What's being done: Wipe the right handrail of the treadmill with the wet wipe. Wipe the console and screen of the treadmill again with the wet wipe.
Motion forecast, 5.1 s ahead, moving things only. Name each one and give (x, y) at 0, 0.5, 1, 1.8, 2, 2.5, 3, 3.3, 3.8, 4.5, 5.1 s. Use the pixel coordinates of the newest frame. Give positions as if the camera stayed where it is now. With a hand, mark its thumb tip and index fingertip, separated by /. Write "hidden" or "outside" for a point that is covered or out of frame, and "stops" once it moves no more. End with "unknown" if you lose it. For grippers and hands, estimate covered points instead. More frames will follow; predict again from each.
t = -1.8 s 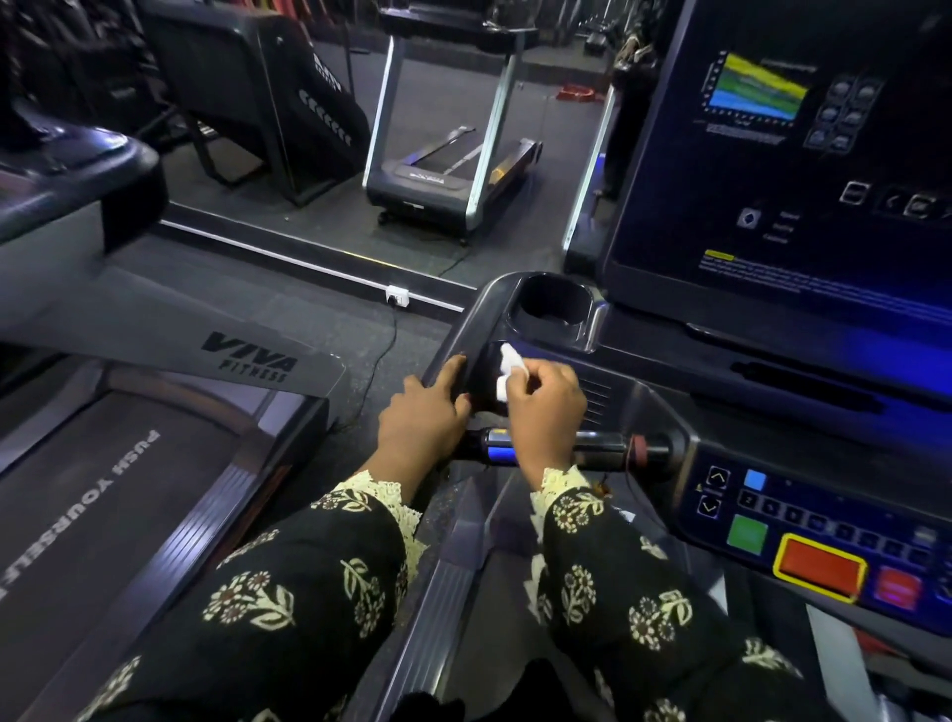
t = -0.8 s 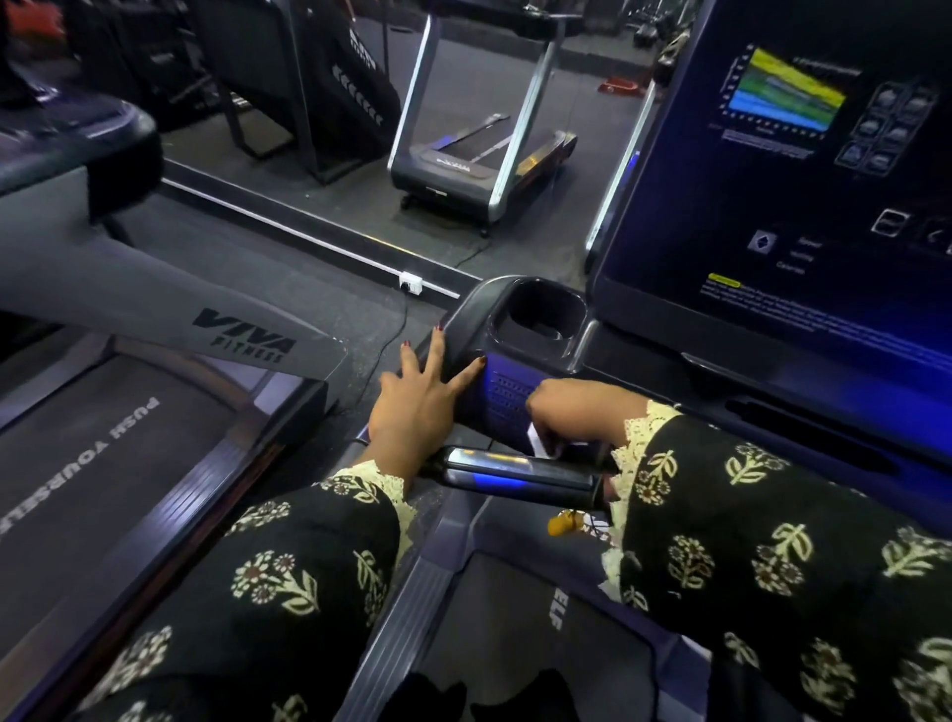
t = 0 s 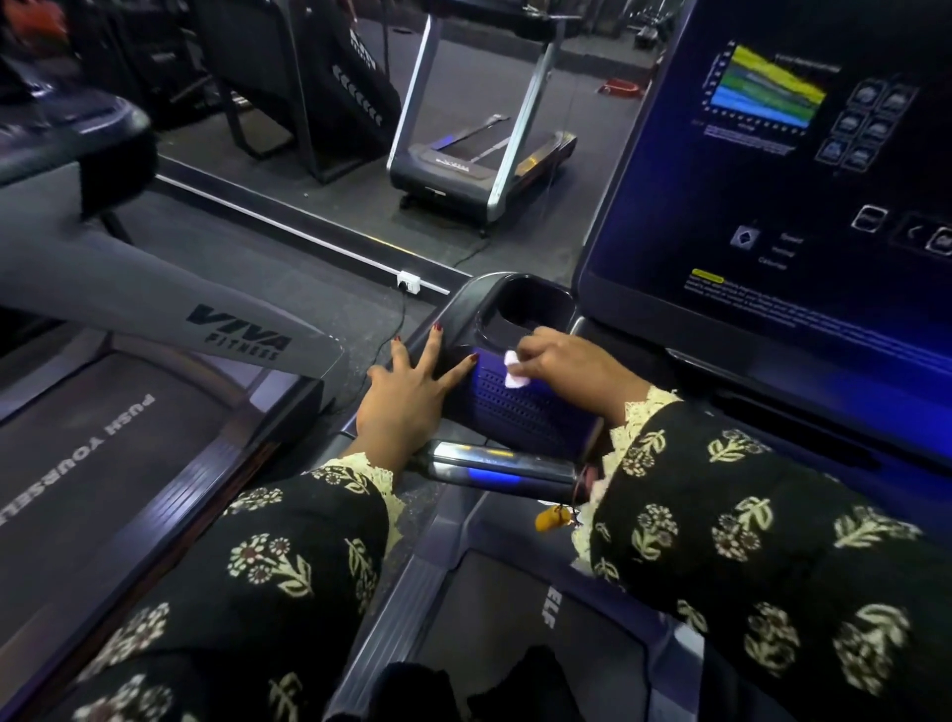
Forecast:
white wet wipe: (515, 371) (506, 400) (481, 414) (599, 444) (599, 450) (616, 493) (605, 511) (598, 522) (569, 460) (530, 450) (534, 472)
left hand: (441, 394)/(476, 347) (442, 394)/(476, 348) (438, 394)/(476, 348) (443, 395)/(476, 351) (443, 396)/(475, 355) (435, 396)/(460, 346) (431, 399)/(454, 356) (429, 401)/(452, 361) (428, 401)/(451, 364) (428, 400)/(452, 364) (418, 395)/(449, 362)
right hand: (527, 373)/(518, 372) (516, 412)/(518, 402) (488, 434)/(500, 418) (602, 439)/(597, 424) (604, 435)/(599, 424) (626, 528)/(623, 528) (588, 556)/(591, 553) (601, 552)/(612, 548) (588, 501)/(584, 456) (525, 462)/(546, 468) (493, 541)/(530, 485)

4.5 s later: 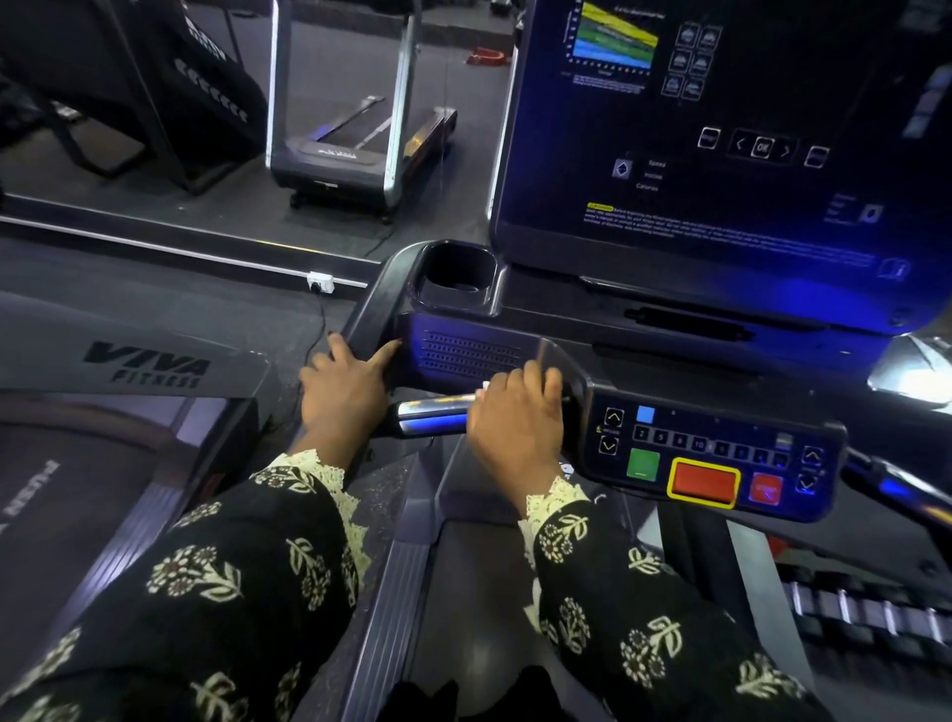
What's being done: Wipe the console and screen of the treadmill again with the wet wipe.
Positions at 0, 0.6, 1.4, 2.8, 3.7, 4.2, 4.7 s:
white wet wipe: (485, 387) (493, 405) (484, 390) (446, 403) (405, 410) (393, 406) hidden
left hand: (381, 369)/(396, 331) (371, 366)/(392, 331) (373, 366)/(393, 328) (382, 380)/(387, 330) (358, 365)/(356, 332) stops
right hand: (483, 397)/(502, 400) (472, 472)/(492, 417) (516, 388)/(493, 384) (454, 417)/(437, 386) (381, 425)/(429, 408) (406, 430)/(400, 400) (378, 423)/(417, 432)

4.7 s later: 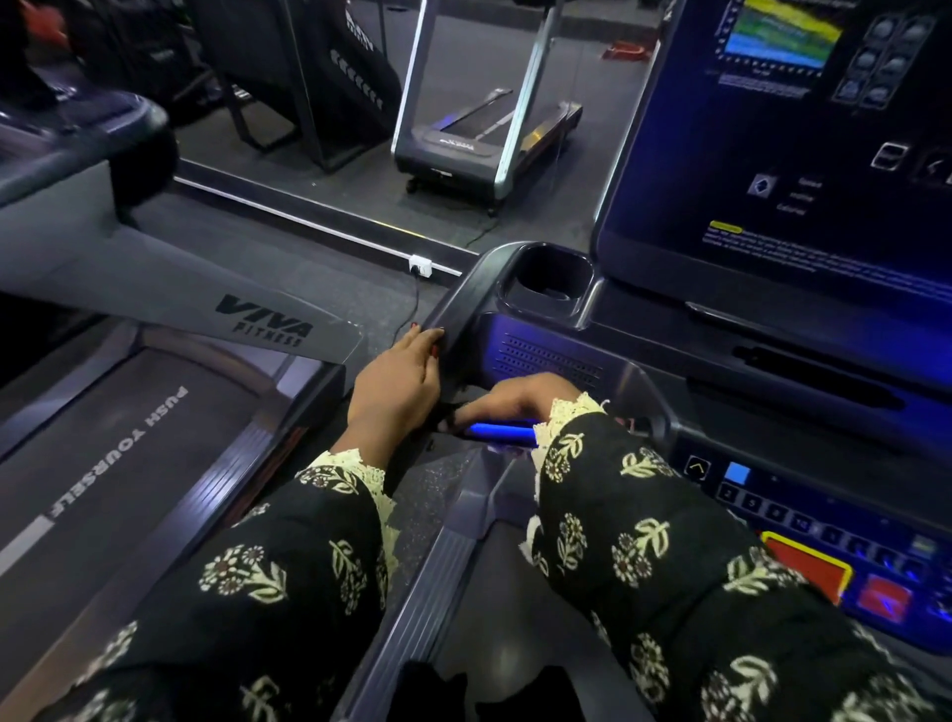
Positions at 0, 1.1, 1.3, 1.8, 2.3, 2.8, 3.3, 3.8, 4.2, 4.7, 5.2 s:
white wet wipe: hidden (590, 406) (638, 396) outside outside outside outside outside outside outside outside
left hand: (429, 354)/(439, 325) (557, 391)/(556, 401) (613, 371)/(617, 393) (938, 507)/outside outside outside outside outside outside outside outside
right hand: (442, 421)/(478, 438) (576, 430)/(563, 402) (642, 395)/(624, 379) outside outside outside outside outside (951, 605)/outside outside outside

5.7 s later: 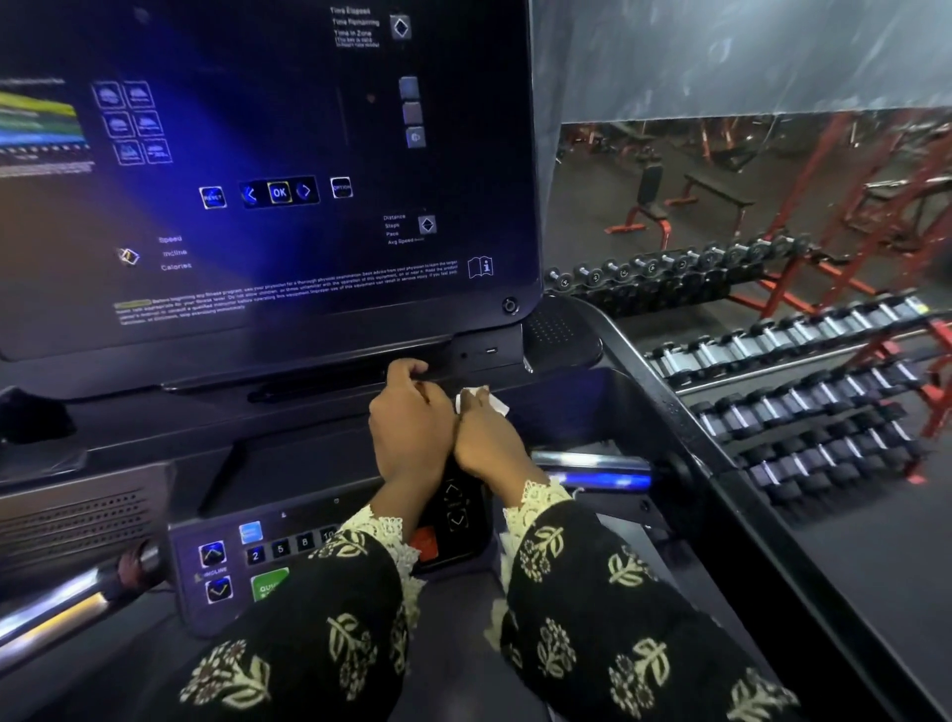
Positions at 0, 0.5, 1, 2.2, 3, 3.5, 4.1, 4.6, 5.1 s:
white wet wipe: (482, 400) (478, 397) (500, 440) (544, 413) (515, 393) (546, 405) (548, 441) (605, 362) hidden
left hand: (423, 383)/(422, 364) (439, 389)/(439, 364) (450, 392)/(450, 371) (482, 404)/(484, 399) (484, 405)/(481, 411) (483, 401)/(478, 410) stops
right hand: (459, 420)/(459, 403) (495, 402)/(484, 399) (523, 423)/(512, 431) (552, 414)/(556, 418) (529, 401)/(523, 395) (562, 413)/(552, 413) (552, 433)/(562, 427) (611, 388)/(604, 379) (612, 409)/(607, 405)

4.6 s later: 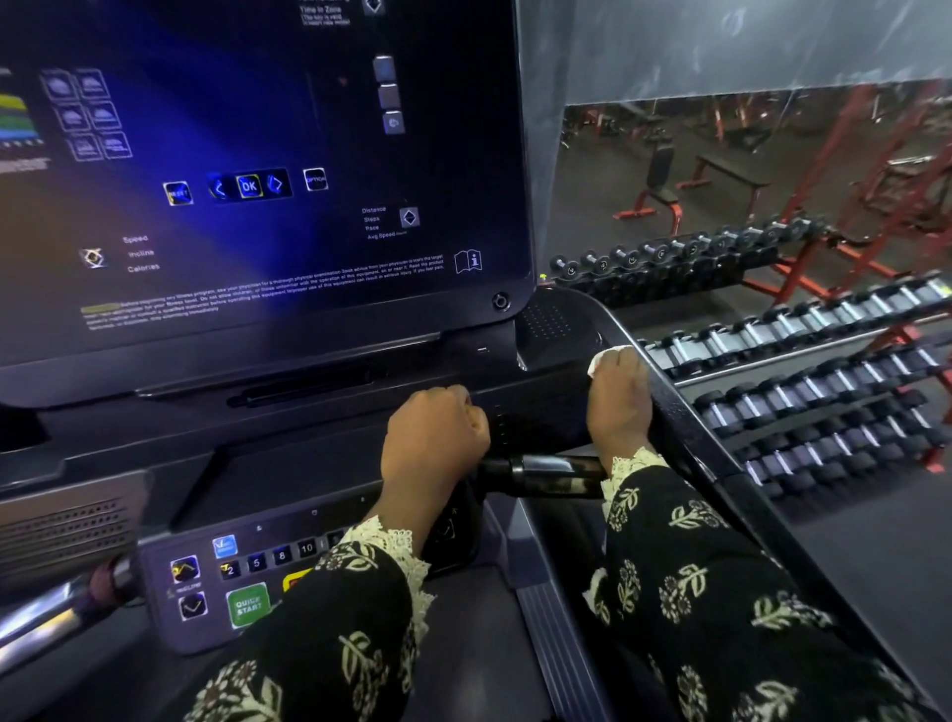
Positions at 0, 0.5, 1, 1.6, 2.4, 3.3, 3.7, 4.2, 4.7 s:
white wet wipe: (604, 359) hidden hidden hidden (683, 479) (673, 464) (669, 457) (641, 468) (632, 474)
right hand: (610, 387)/(603, 376) (612, 407)/(606, 403) (640, 437)/(630, 434) (633, 453)/(634, 449) (706, 522)/(698, 518) (654, 550)/(656, 546) (679, 498)/(664, 472) (652, 506)/(648, 470) (583, 479)/(650, 479)

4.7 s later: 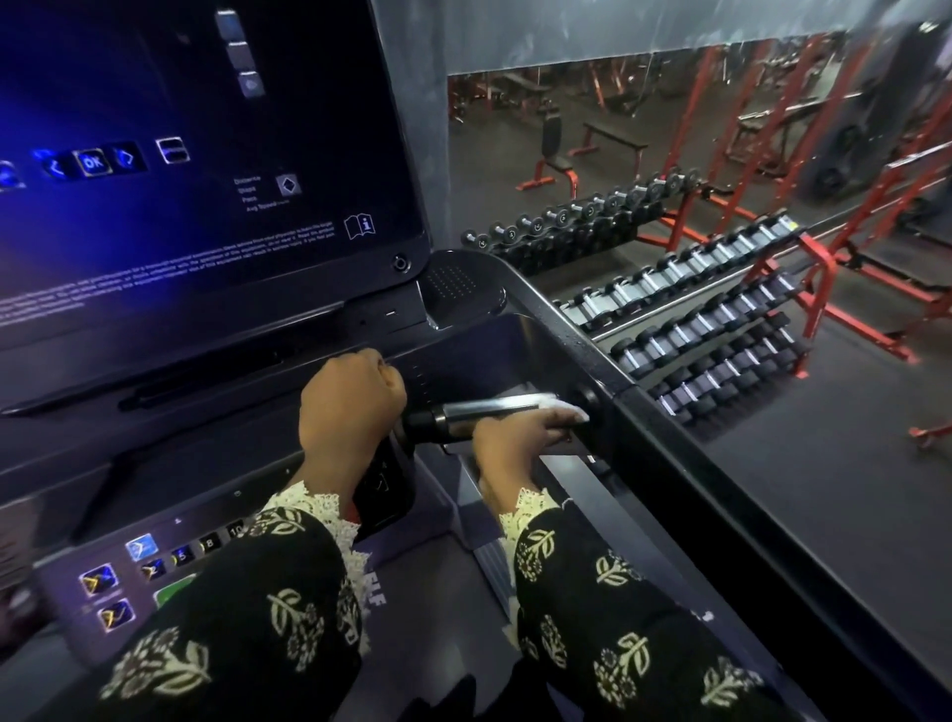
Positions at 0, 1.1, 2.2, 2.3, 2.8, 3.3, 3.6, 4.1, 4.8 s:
white wet wipe: (544, 405) (471, 417) (469, 313) (439, 286) (428, 284) (448, 305) (426, 301) (433, 279) (441, 266)
left hand: (379, 363)/(376, 378) (379, 364)/(376, 378) (416, 382)/(398, 318) (421, 384)/(394, 312) (414, 371)/(402, 315) (412, 336)/(372, 258) (428, 307)/(377, 248) (424, 308)/(387, 245) (423, 299)/(402, 226)
right hand: (503, 418)/(561, 407) (460, 438)/(477, 391) (488, 308)/(481, 304) (441, 289)/(443, 281) (384, 305)/(399, 294) (428, 335)/(445, 297) (428, 319)/(412, 283) (432, 297)/(432, 277) (447, 278)/(440, 285)

